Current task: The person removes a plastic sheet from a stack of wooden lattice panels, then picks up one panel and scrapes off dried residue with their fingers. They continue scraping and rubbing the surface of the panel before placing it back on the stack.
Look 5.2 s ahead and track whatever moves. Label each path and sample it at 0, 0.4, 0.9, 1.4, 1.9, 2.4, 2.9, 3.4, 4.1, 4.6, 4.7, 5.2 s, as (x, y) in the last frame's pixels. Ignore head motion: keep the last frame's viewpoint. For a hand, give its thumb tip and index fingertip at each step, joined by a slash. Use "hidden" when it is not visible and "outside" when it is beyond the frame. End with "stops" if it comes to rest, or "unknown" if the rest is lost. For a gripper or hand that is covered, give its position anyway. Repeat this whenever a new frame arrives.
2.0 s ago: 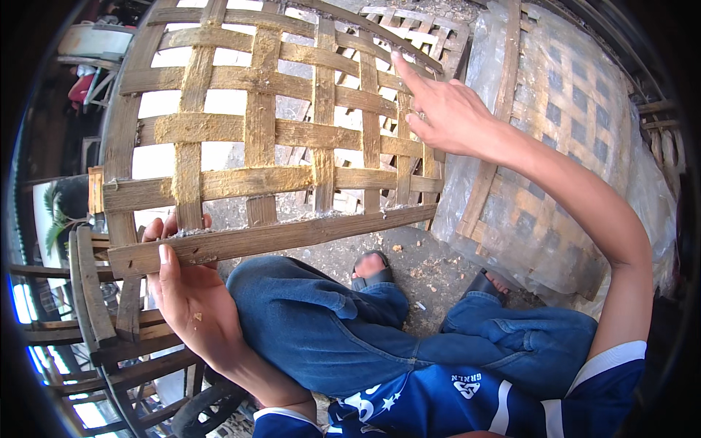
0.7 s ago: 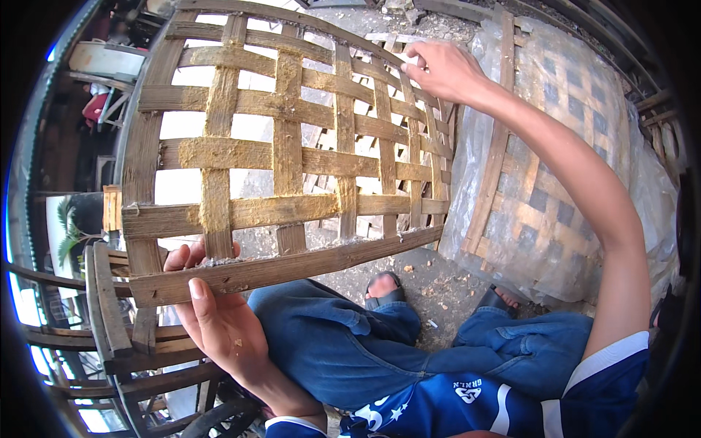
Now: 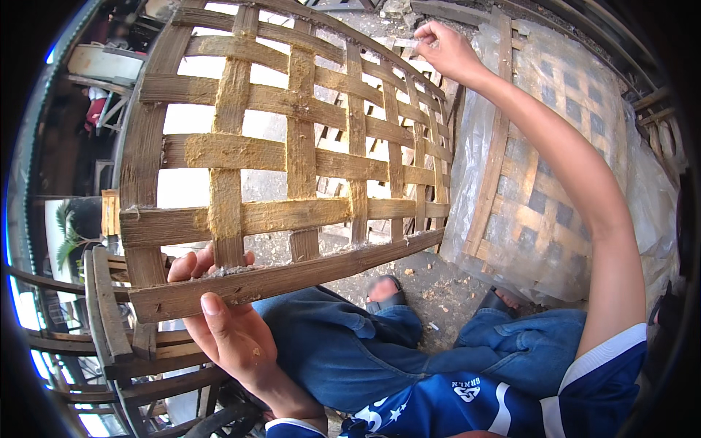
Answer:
woven bamboo lattice panel: (334, 151) (338, 150) (335, 150) (337, 151) (336, 158) (341, 154) (336, 148) (341, 148) (334, 153) (336, 151) (327, 155) (324, 139)
left hand: (199, 303)/(181, 254) (201, 312)/(179, 261) (200, 306)/(181, 255) (192, 312)/(172, 265) (196, 303)/(176, 256) (201, 302)/(180, 255) (188, 307)/(167, 259) (185, 314)/(167, 264) (194, 299)/(175, 256) (193, 301)/(177, 255) (193, 302)/(177, 258) (206, 316)/(183, 260)
right hand: (415, 52)/(418, 32) (372, 55)/(330, 40) (384, 54)/(340, 41) (387, 55)/(349, 37) (411, 56)/(383, 30) (450, 73)/(447, 66) (368, 51)/(386, 39) (365, 46)/(385, 41) (421, 65)/(435, 67) outside (434, 22)/(438, 17) (282, 86)/(241, 31)

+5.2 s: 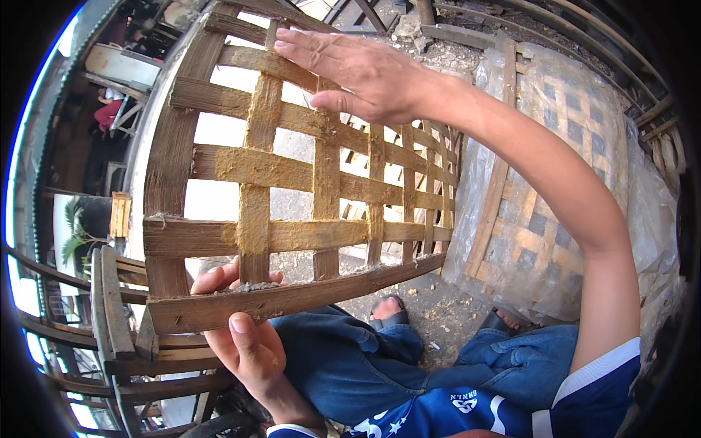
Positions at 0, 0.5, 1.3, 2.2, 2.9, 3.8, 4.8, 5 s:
woven bamboo lattice panel: (353, 162) (349, 165) (320, 185) (357, 172) (354, 168) (349, 174) (349, 178) (354, 177)
left hand: (232, 320)/(208, 265) (240, 310)/(214, 256) (241, 291)/(215, 239) (207, 302)/(195, 257) (205, 296)/(189, 253) (201, 296)/(188, 258) (205, 292)/(189, 253) (209, 292)/(193, 248)
right hand: (313, 107)/(277, 49) (362, 115)/(338, 38) (376, 147)/(347, 64) (370, 119)/(372, 60) (417, 115)/(413, 82) (397, 135)/(381, 74) (386, 199)/(352, 165) (437, 111)/(446, 69)

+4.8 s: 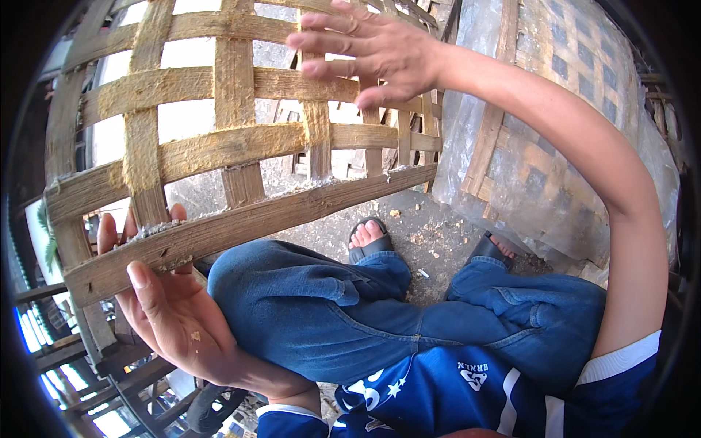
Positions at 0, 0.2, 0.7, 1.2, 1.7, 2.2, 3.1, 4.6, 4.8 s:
woven bamboo lattice panel: (290, 77) (295, 73) (286, 57) (287, 72) (287, 60) (276, 67) outside (316, 18) (312, 24)
left hand: (122, 275)/(107, 226) (123, 275)/(107, 220) (122, 268)/(111, 225) (122, 266)/(109, 220) (124, 270)/(110, 221) (147, 289)/(104, 218) (153, 304)/(117, 204) (111, 366)/(78, 326) (130, 372)/(88, 336)
right hand: (348, 101)/(296, 61) (411, 2)/outside (307, 196)/(235, 167) outside (402, 42)/outside (303, 283)/(214, 199) unknown

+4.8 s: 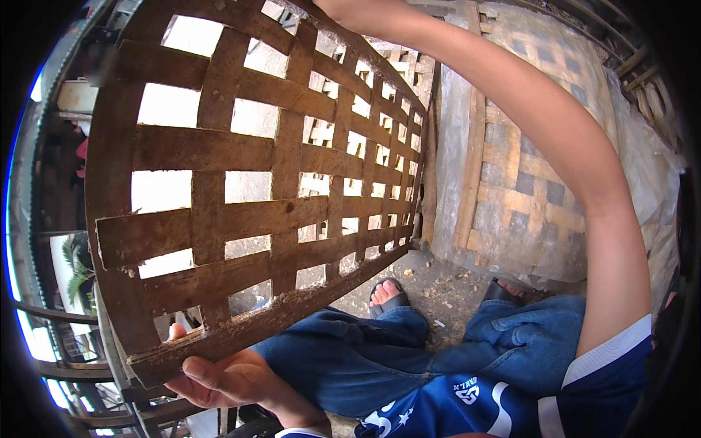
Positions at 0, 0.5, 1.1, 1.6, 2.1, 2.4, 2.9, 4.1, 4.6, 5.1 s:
woven bamboo lattice panel: (307, 153) (305, 165) (296, 167) (291, 163) (287, 165) (283, 163) (291, 165) (293, 161) (290, 166) (291, 166)
left hand: (181, 370)/(146, 344) (192, 371)/(155, 347) (180, 368)/(152, 339) (175, 356)/(146, 333) (175, 351)/(152, 328) (177, 352)/(153, 328) (189, 368)/(158, 336) (186, 358)/(158, 328) (184, 354)/(160, 325) (180, 358)/(157, 332)
right hand: outside (360, 80)/(377, 57) (350, 71)/(365, 70) (346, 63)/(343, 12) (344, 73)/(359, 29) (355, 76)/(375, 71) (310, 68)/(338, 42) (350, 95)/(362, 56) (379, 109)/(354, 62) (370, 91)/(383, 81)

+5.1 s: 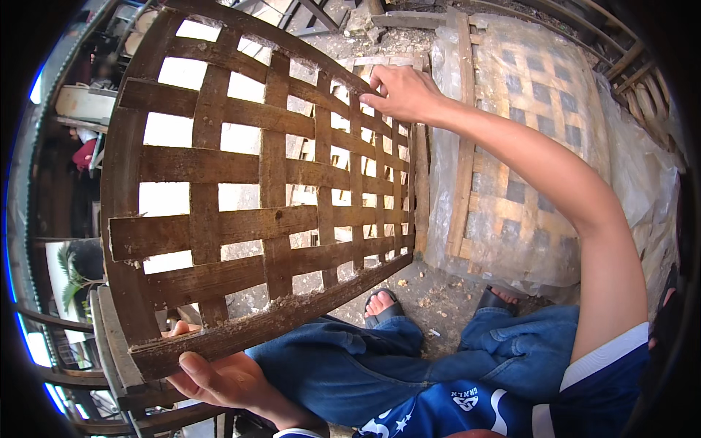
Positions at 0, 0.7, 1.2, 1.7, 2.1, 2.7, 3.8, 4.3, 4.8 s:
woven bamboo lattice panel: (291, 172) (294, 173) (291, 168) (281, 169) (291, 170) (272, 218) (290, 208) stops
left hand: (177, 362)/(153, 334) (182, 368)/(153, 336) (180, 360)/(153, 328) (173, 348)/(151, 320) (176, 351)/(157, 321) (169, 343)/(151, 315) (164, 334)/(158, 308) (162, 339)/(157, 306) (160, 339)/(157, 307)
right hand: (370, 98)/(384, 89) (366, 100)/(383, 94) (410, 55)/(402, 43) (372, 122)/(389, 108) (343, 68)/(350, 41) (340, 121)/(333, 52) (435, 273)/(407, 258) (438, 288)/(428, 276) (433, 290)/(413, 272)

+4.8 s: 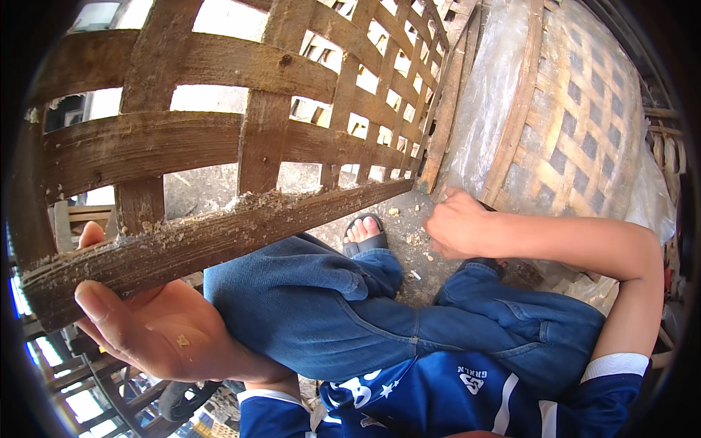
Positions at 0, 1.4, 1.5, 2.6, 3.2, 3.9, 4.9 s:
left hand: (78, 300)/(73, 242) (75, 310)/(71, 239) (76, 314)/(72, 246) (77, 313)/(72, 253) stops
right hand: (436, 232)/(416, 204) (408, 212)/(399, 207) (411, 199)/(401, 191) (397, 211)/(410, 200) (387, 193)/(387, 179) (384, 188)/(385, 180) (407, 48)/(392, 47)

